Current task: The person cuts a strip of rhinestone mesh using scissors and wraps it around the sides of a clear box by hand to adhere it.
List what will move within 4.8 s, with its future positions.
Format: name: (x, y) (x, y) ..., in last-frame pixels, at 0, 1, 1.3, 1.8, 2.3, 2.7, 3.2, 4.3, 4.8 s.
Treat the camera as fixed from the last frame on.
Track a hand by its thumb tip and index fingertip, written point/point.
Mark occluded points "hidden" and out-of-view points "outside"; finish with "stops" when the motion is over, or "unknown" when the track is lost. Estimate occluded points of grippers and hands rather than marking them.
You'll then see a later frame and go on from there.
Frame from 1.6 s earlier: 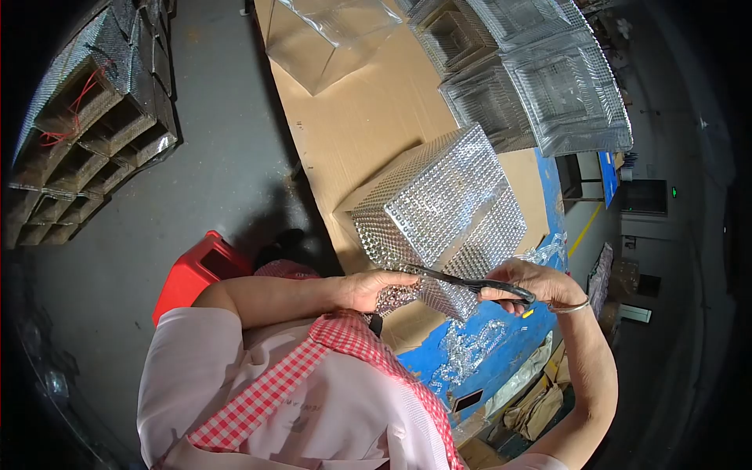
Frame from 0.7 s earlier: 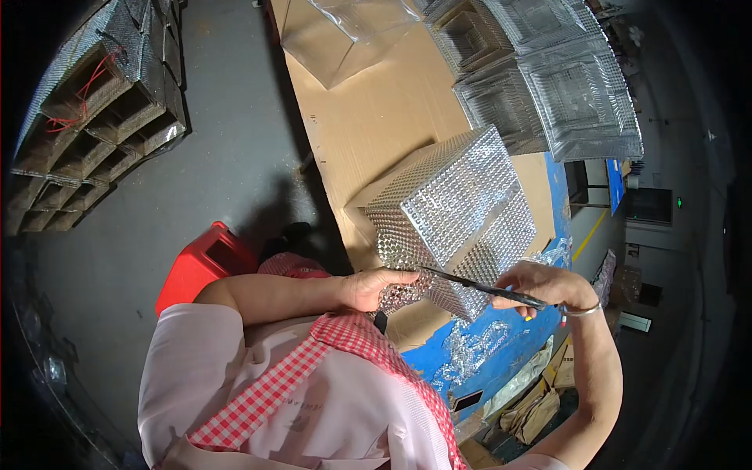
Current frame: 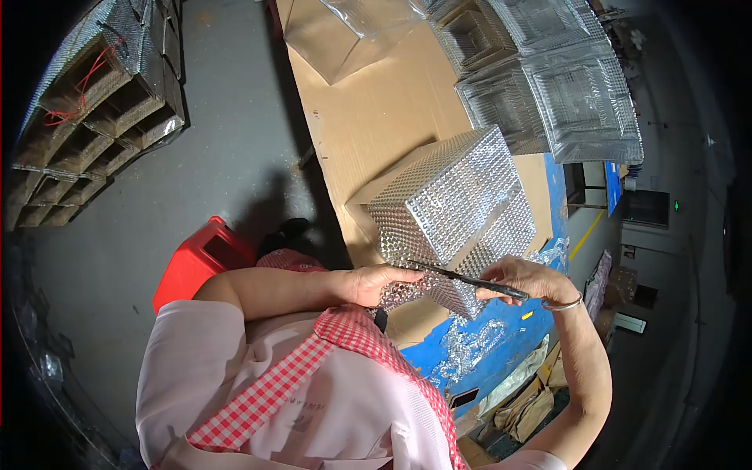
black scissors: (475, 282) (456, 281) (450, 287) (442, 287) (430, 293) (427, 292) (425, 300) (420, 342) (423, 348)
long rhinestone mesh strip: (405, 293) (395, 288) (390, 287) (387, 286) (379, 286) (376, 288) (373, 285) (368, 308) (373, 323)
left hand: (420, 274)/(428, 279) (404, 272)/(416, 276) (392, 267)/(407, 272) (388, 270)/(404, 274) (380, 267)/(393, 271) (377, 268)/(392, 274) (374, 266)/(388, 276) (390, 274)/(380, 283) (401, 278)/(424, 259)
right hand: (476, 299)/(483, 295) (458, 303)/(470, 294) (451, 306)/(467, 311) (441, 302)/(461, 308) (431, 311)/(440, 311) (429, 309)/(440, 307) (420, 313)/(434, 318) (414, 348)/(421, 351) (401, 306)/(404, 298)

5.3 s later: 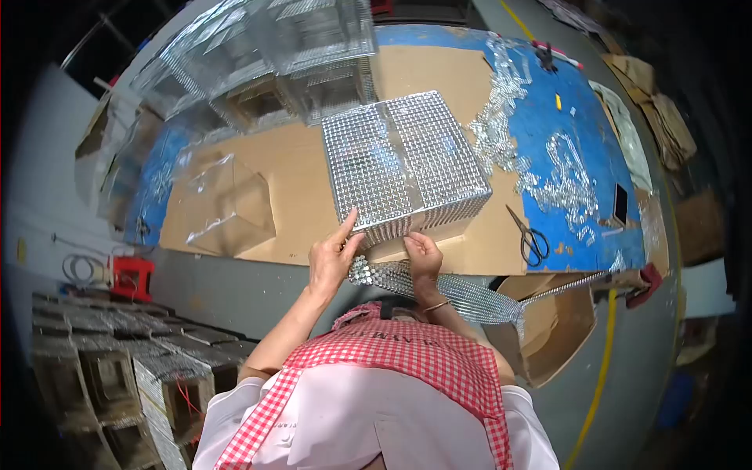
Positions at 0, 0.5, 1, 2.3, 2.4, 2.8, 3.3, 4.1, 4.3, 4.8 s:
long rhinestone mesh strip: (452, 294) (455, 300) (455, 294) (467, 297) (467, 296) (468, 294) (464, 292) stops
right hand: (408, 239)/(410, 233) (406, 234)/(409, 235) (410, 244)/(417, 246) (425, 230)/(422, 230) (425, 230)/(423, 230) (427, 239)/(424, 242) (421, 227)/(418, 230) (401, 241)/(404, 245) (404, 243)/(412, 243) (409, 241)/(413, 239)

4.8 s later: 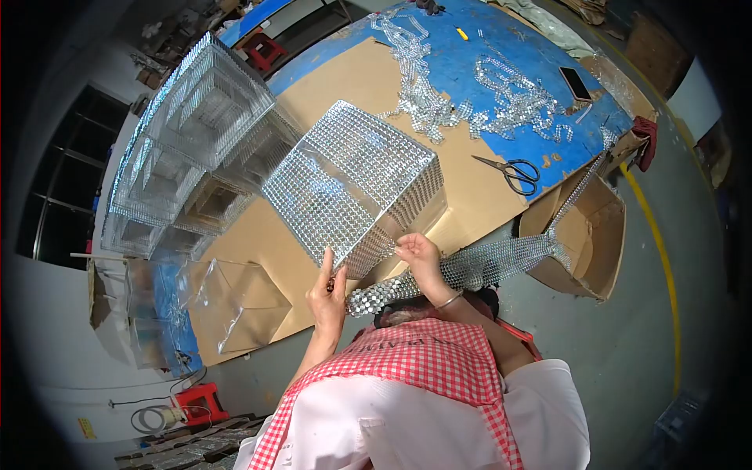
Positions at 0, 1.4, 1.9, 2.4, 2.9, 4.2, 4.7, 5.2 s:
long rhinestone mesh strip: (466, 268) (466, 269) (463, 271) (464, 275) (438, 296) (470, 270) (475, 260) (468, 261)
left hand: (342, 270)/(326, 249) (343, 272)/(327, 251) (343, 270)/(326, 250) (358, 300)/(350, 284) (349, 270)/(378, 275) (427, 284)/(427, 287) (428, 278)/(428, 277) (421, 285)/(418, 280)
right hand: (395, 247)/(398, 242) (386, 245)/(405, 251) (391, 237)/(398, 242) (396, 302)/(391, 280) (465, 302)/(463, 292) (456, 283)/(461, 281) (444, 279)/(448, 274) (440, 290)/(441, 281)

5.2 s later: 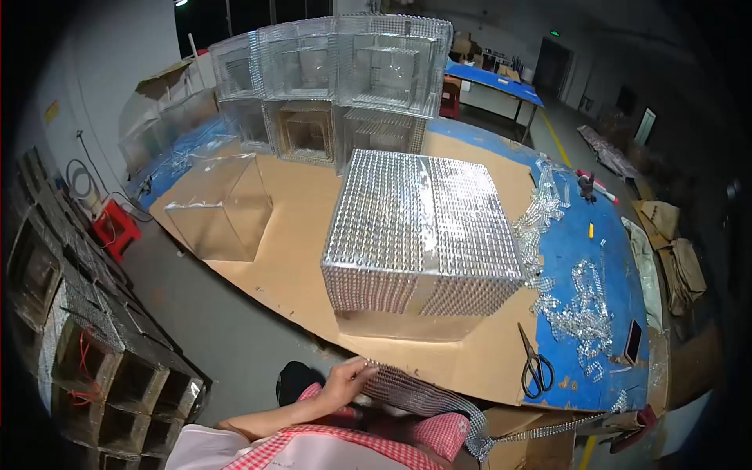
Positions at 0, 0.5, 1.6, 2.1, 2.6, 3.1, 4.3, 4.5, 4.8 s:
long rhinestone mesh strip: (425, 399) (438, 423) (387, 414) (372, 419) (382, 434) (417, 437) (440, 426) stops
rhinestone-covered clear box: (419, 243) (419, 243) (411, 264) stops
left hand: (374, 376)/(376, 369) (383, 411)/(390, 404) (324, 304)/(317, 282) (319, 311)/(306, 285) (364, 337)/(361, 321) (415, 312)/(422, 278) stops
right hand: (371, 396)/(379, 390) (482, 420)/(488, 407) (480, 339)/(481, 329) outside unknown

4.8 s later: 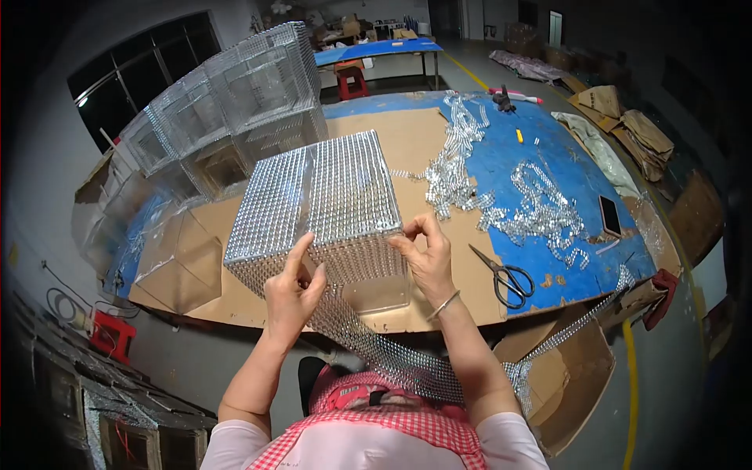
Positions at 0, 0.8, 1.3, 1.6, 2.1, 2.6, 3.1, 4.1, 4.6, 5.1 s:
long rhinestone mesh strip: (396, 362) (388, 358) (351, 364) (332, 356) (354, 377) (397, 316) (405, 299) (414, 303) stops
left hand: (317, 267)/(308, 232) (317, 264)/(304, 230) (311, 309)/(303, 294) (291, 325)/(305, 327) (319, 345)/(327, 341) (337, 303)/(338, 303) (339, 298)/(338, 299) (335, 294)/(333, 296) stops
right hand: (390, 239)/(406, 232) (398, 282)/(409, 265) (360, 340)/(362, 317) (368, 364)/(371, 366) (396, 383)/(400, 385) (439, 292)/(446, 293) (434, 278)/(441, 274) (432, 273)/(438, 271) stops

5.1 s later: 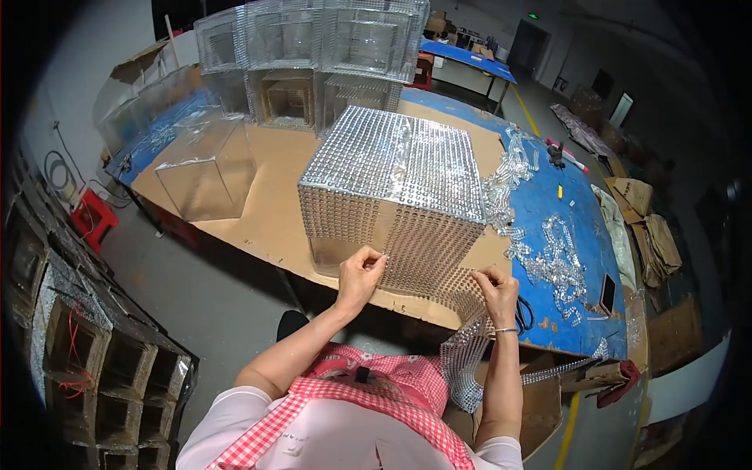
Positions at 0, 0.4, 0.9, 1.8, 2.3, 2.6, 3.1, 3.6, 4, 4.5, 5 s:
long rhinestone mesh strip: (452, 294) (460, 294) (464, 293) (465, 290) (468, 299) (466, 302) (465, 302) (466, 301) (467, 302) (467, 301) (474, 307)
left hand: (385, 258)/(380, 260) (385, 259)/(377, 263) (384, 259)/(381, 257) (426, 298)/(443, 274) (405, 328)/(423, 298) (372, 317)/(383, 290) (387, 294)/(389, 296) (400, 287)/(398, 301) (390, 284)/(382, 300) (437, 292)/(445, 278) (456, 269)/(460, 260)

